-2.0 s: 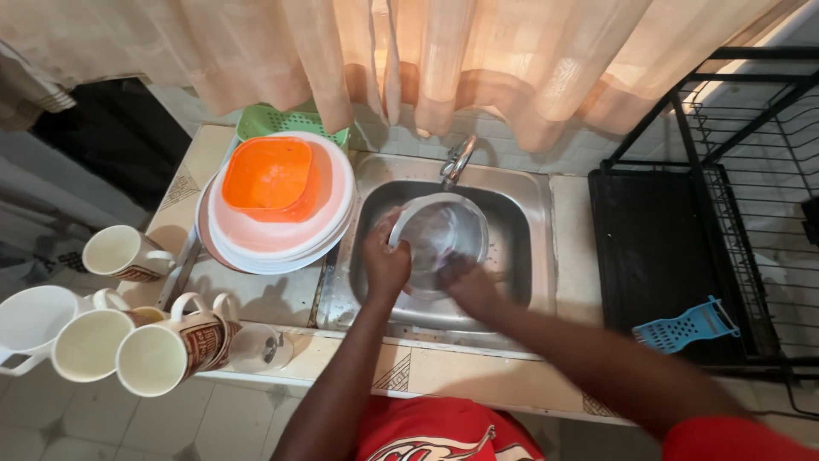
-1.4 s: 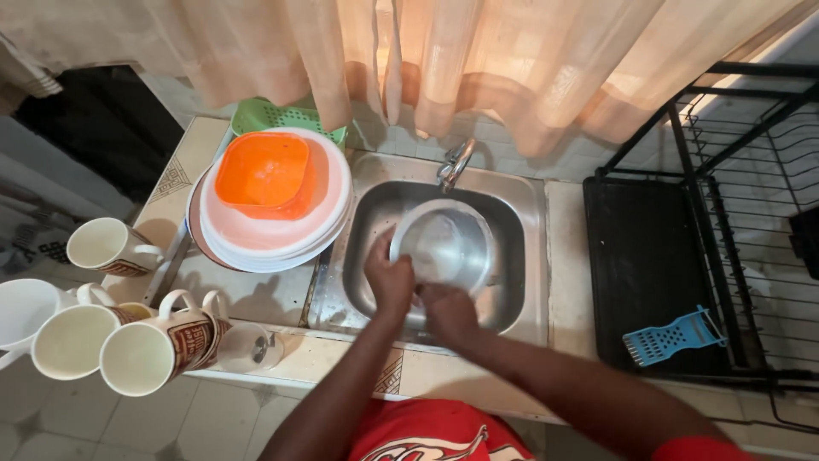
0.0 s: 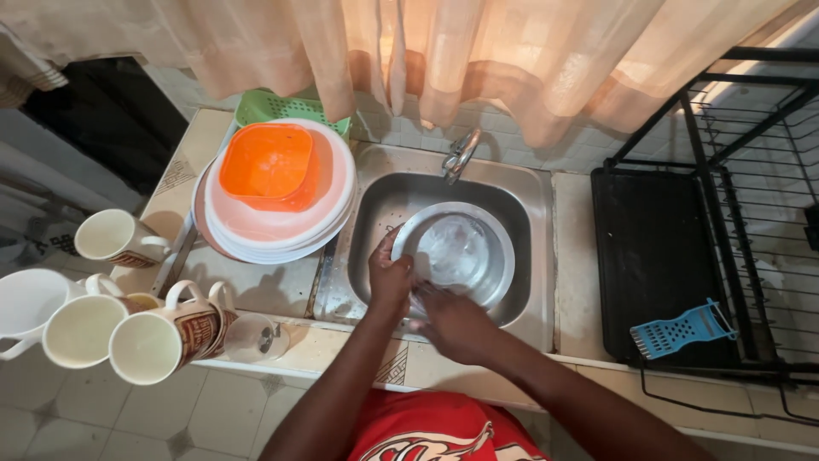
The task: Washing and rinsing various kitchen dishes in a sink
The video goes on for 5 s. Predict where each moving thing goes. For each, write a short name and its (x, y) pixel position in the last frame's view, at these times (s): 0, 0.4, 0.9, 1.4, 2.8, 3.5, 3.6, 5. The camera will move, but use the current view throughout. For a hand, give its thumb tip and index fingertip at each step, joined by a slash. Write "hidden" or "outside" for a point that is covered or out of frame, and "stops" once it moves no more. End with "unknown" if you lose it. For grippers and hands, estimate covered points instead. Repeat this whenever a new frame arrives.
metal pot: (454, 256) (452, 290) (452, 301) (445, 281) (468, 304) (447, 277) (440, 269) (407, 259)
purple scrubbing cloth: hidden (446, 257) (427, 276) hidden (473, 313) (497, 226) (492, 223) (453, 207)
left hand: (413, 265)/(409, 227) (411, 296)/(412, 252) (406, 307)/(408, 265) (406, 290)/(410, 246) (441, 293)/(455, 271) (412, 263)/(419, 279) (404, 262)/(413, 279) (388, 252)/(378, 254)
right hand: (414, 327)/(415, 293) (434, 302)/(441, 270) (434, 283)/(426, 284) (427, 312)/(426, 308) (486, 335)/(462, 308) (517, 208)/(522, 200) (505, 204)/(509, 200) (445, 195)/(438, 191)

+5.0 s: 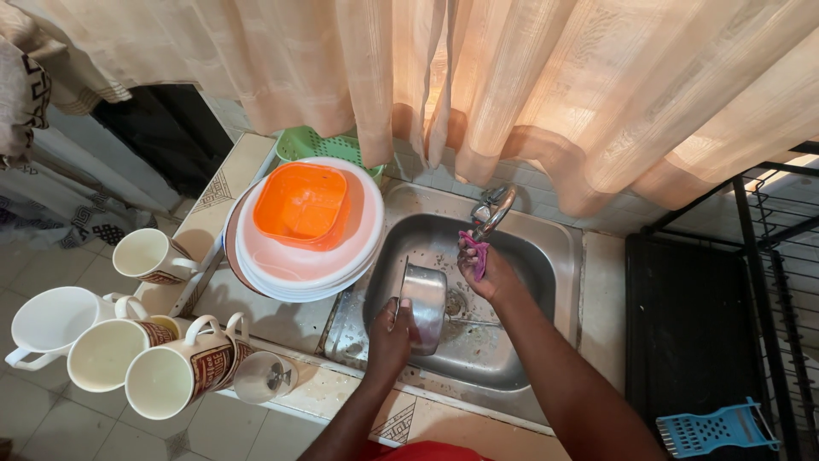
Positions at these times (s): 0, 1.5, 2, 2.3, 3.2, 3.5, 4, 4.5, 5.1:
metal pot: (424, 307) (438, 290) (438, 303) (437, 331) (472, 345) (493, 364) (451, 358) (425, 316) (445, 329)
purple scrubbing cloth: (476, 254) hidden hidden hidden hidden hidden hidden (426, 321) (505, 317)
left hand: (404, 300)/(395, 296) (411, 293)/(429, 314) (421, 300)/(419, 334) (443, 325)/(429, 362) (439, 360)/(421, 379) (464, 410)/(442, 401) (434, 326)/(424, 357) (390, 314)/(409, 327) (389, 321)/(414, 319)
right hand: (469, 240)/(463, 235) (422, 327)/(419, 290) (421, 362)/(420, 313) (441, 291)/(445, 290) (477, 286)/(470, 301) (481, 280)/(472, 298) (444, 298)/(448, 304) (414, 369)/(403, 340) (504, 339)/(505, 309)

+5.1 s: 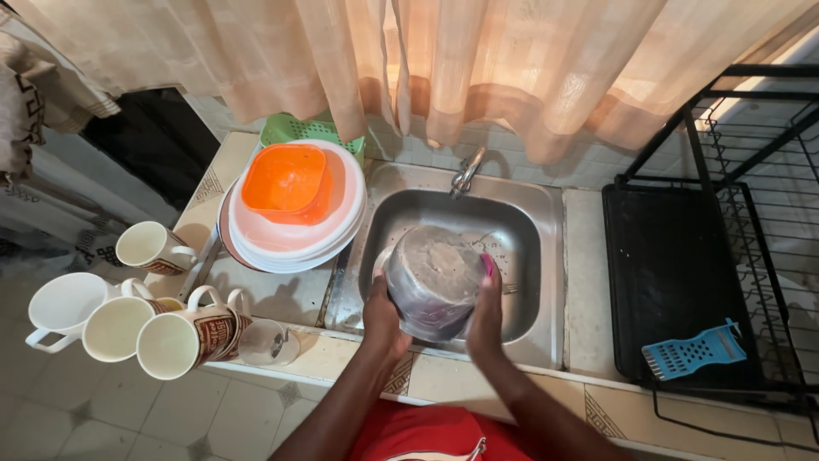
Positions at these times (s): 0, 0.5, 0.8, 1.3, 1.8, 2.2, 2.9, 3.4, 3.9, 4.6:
metal pot: (433, 282) (427, 294) (425, 278) (416, 274) (423, 271) (434, 275) (458, 284) (459, 277) (473, 299) (474, 296)
purple scrubbing cloth: (488, 265) (428, 239) (440, 271) (424, 284) (450, 267) (452, 284) (485, 245) (464, 270) hidden hidden
left hand: (380, 278)/(404, 276) (385, 273)/(409, 279) (375, 267)/(397, 272) (383, 259)/(391, 264) (402, 260)/(401, 269) (408, 255)/(423, 284) (446, 272)/(453, 300) (448, 261)/(460, 295) (480, 306)/(471, 333) (467, 286)/(461, 318)
right hand: (488, 284)/(488, 258) (441, 264)/(427, 231) (440, 294)/(445, 242) (431, 310)/(417, 264) (449, 290)/(455, 238) (447, 302)/(457, 256) (477, 273)/(464, 255) (461, 290)/(451, 263) (494, 261)/(472, 271) (472, 265)/(467, 247)

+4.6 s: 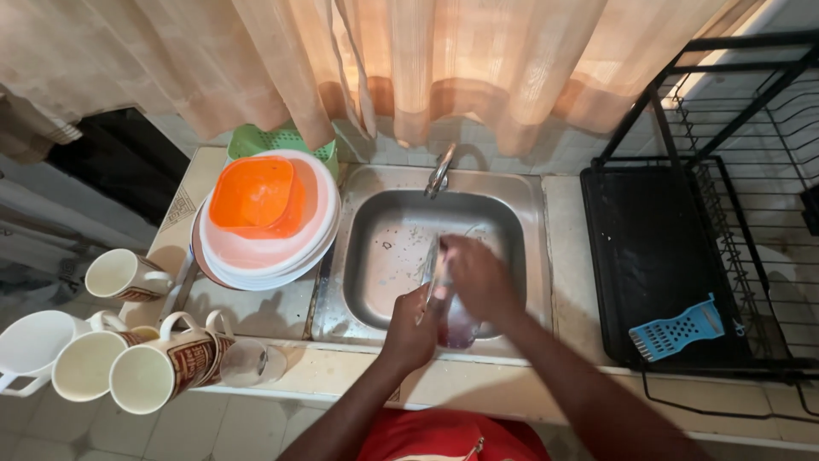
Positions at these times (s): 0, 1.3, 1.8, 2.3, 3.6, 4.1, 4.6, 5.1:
metal pot: (453, 297) (455, 294) (462, 291) (483, 311) (467, 308) (467, 312) (463, 308) (416, 283)
left hand: (444, 288)/(443, 320) (464, 334)/(466, 337) (453, 328)/(472, 325) (468, 339)/(475, 353) (502, 355)/(499, 353) (466, 334)/(463, 346) (417, 328)/(437, 345) (445, 352)/(425, 349)
right hand: (451, 264)/(445, 245) (492, 247)/(465, 240) (495, 268)/(464, 278) (484, 257)/(463, 254) (518, 268)/(495, 257) (492, 287)/(492, 266) (475, 285)/(465, 292) (454, 319)/(442, 308)

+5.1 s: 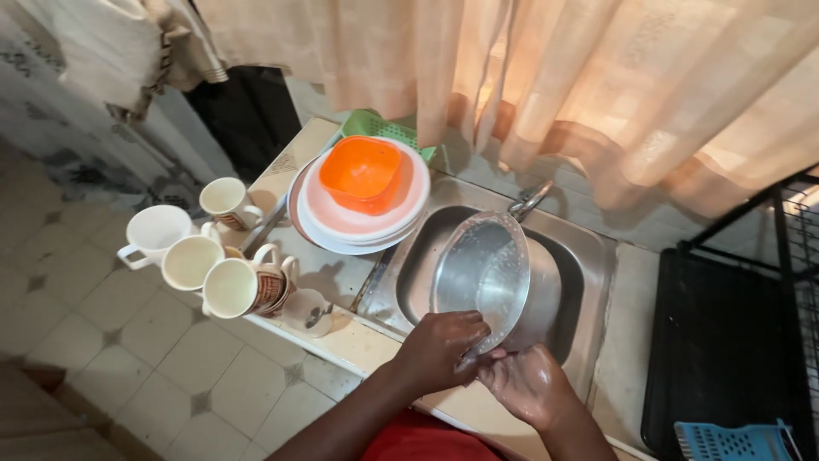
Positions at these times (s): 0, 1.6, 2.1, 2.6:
metal pot: (494, 284) (277, 111) (286, 123) (298, 130)
left hand: (504, 354)/(481, 348) (311, 136)/(302, 134) (323, 146)/(314, 143) (317, 126)/(296, 122)

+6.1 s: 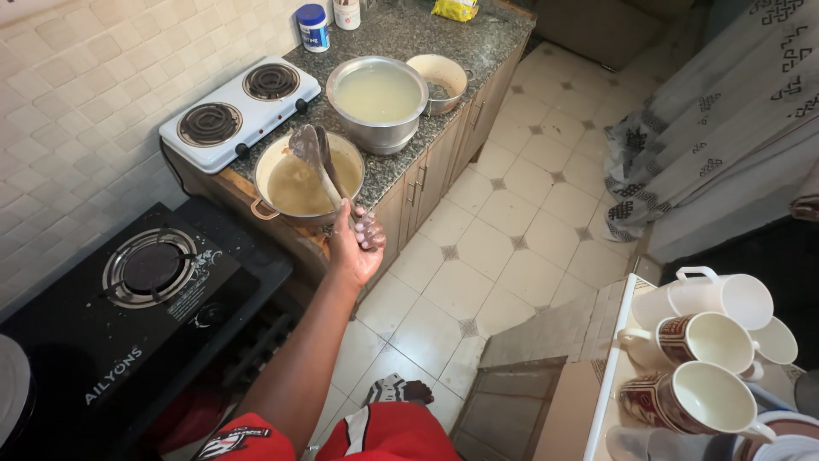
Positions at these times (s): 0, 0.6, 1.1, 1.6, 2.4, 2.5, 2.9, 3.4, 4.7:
dark wooden spoon with pale handle: (328, 179) (320, 196) (665, 253) outside outside outside outside outside outside
dark wooden spoon: (334, 174) (329, 190) (588, 403) outside outside outside outside outside outside
left hand: (346, 198)/(358, 212) (339, 211)/(352, 223) (606, 350)/(581, 358) outside outside outside outside outside outside

